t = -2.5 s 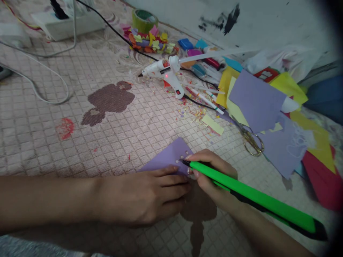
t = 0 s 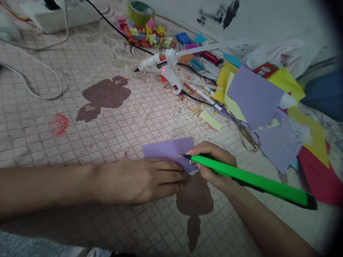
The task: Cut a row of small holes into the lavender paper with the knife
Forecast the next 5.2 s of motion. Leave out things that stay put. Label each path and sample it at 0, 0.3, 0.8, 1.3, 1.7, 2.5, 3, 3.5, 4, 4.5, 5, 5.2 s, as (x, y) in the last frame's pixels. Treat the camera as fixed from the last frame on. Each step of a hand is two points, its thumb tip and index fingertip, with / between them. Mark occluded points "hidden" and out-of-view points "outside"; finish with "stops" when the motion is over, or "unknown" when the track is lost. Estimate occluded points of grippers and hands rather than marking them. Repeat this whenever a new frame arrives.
green and black utility knife: (249, 179) (248, 182) (246, 173) (246, 180) (245, 167) (244, 173) (249, 176) (254, 189) (250, 204) (252, 186) stops

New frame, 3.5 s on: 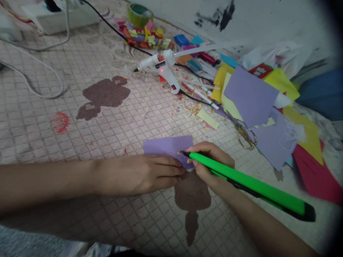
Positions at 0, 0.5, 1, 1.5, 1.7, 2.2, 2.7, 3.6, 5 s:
green and black utility knife: (248, 182) (244, 197) (246, 180) (248, 182) (246, 181) (247, 179) (244, 177) (241, 174) (242, 154)
small lavender paper card with holes: (170, 151) (170, 151) (170, 152) (170, 151) (170, 151) (172, 150) (171, 150) (171, 150) (183, 153)
left hand: (169, 184)/(180, 183) (169, 185)/(181, 183) (169, 183)/(181, 184) (169, 184)/(180, 182) (168, 183)/(181, 185) (170, 183)/(182, 184) (169, 184)/(181, 183) (169, 183)/(182, 185) (165, 174)/(185, 165)
right hand: (193, 159)/(189, 154) (191, 162)/(185, 157) (193, 156)/(189, 153) (193, 157)/(190, 153) (193, 158)/(189, 154) (194, 155)/(190, 153) (194, 157)/(189, 154) (193, 157)/(188, 154) (203, 143)/(205, 136)

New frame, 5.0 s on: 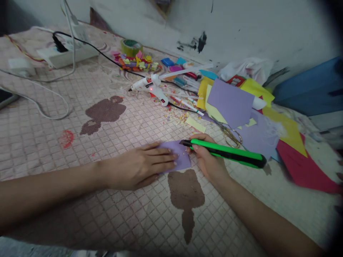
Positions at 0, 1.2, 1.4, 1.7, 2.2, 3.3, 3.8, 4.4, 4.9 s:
green and black utility knife: (223, 151) (245, 158) (239, 159) (237, 159) (236, 157) (238, 161) (239, 161) (241, 169) (223, 164)
small lavender paper card with holes: (174, 156) (170, 157) (169, 157) (166, 158) stops
right hand: (192, 145)/(192, 140) (213, 148)/(214, 142) (206, 148)/(209, 140) (205, 148)/(206, 142) (204, 147)/(205, 142) (204, 149)/(204, 144) (203, 150)/(204, 146) (202, 153)/(199, 146) (187, 151)/(182, 147)

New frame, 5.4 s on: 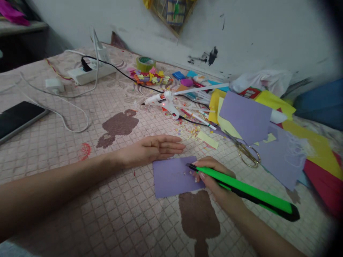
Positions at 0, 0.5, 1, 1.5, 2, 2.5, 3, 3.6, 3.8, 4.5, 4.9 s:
green and black utility knife: (242, 188) (241, 190) (242, 189) (242, 197) (238, 192) (238, 184) (241, 185) (243, 204) stops
left hand: (167, 155)/(181, 141) (172, 151)/(176, 141) (171, 145)/(168, 139) (174, 195)/(183, 152) (172, 197)/(183, 157) (157, 188)/(178, 186) (159, 186)/(179, 187) (162, 187)/(178, 183) stops
right hand: (200, 171)/(194, 167) (200, 172)/(194, 168) (199, 172)/(194, 168) (198, 175)/(192, 168) (195, 177)/(189, 171) (197, 172)/(194, 162) (201, 168)/(199, 157) (197, 181)/(191, 173) stops

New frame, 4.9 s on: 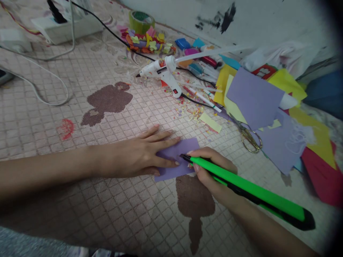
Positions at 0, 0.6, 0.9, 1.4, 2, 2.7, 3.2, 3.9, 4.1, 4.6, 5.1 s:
green and black utility knife: (247, 187) (246, 188) (246, 187) (244, 184) (246, 182) (247, 184) (245, 182) (243, 188) (244, 188) (244, 186) (243, 181)
left hand: (158, 170)/(177, 167) (158, 169)/(178, 166) (158, 169)/(178, 167) (155, 171)/(176, 168) (161, 178)/(172, 158) (163, 187)/(165, 165) (158, 173)/(168, 164) (187, 136)/(194, 136) (192, 135)/(191, 138) (187, 133)/(186, 134) (175, 134)/(176, 136)

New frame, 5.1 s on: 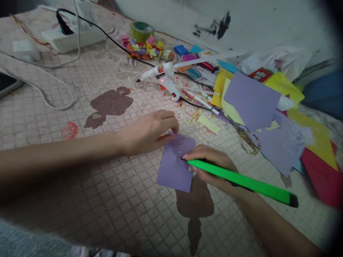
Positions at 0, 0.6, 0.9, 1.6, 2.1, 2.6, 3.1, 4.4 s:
green and black utility knife: (239, 180) (241, 171) (241, 170) (240, 165) (238, 166) (238, 166) (237, 164) (238, 170)
left hand: (174, 136)/(175, 137) (174, 176)/(181, 152) (172, 175)/(180, 152) (161, 192)/(185, 172) stops
right hand: (193, 168)/(185, 161) (195, 162)/(188, 157) (196, 163)/(191, 156) (196, 163)/(190, 155) (193, 163)/(187, 157) stops

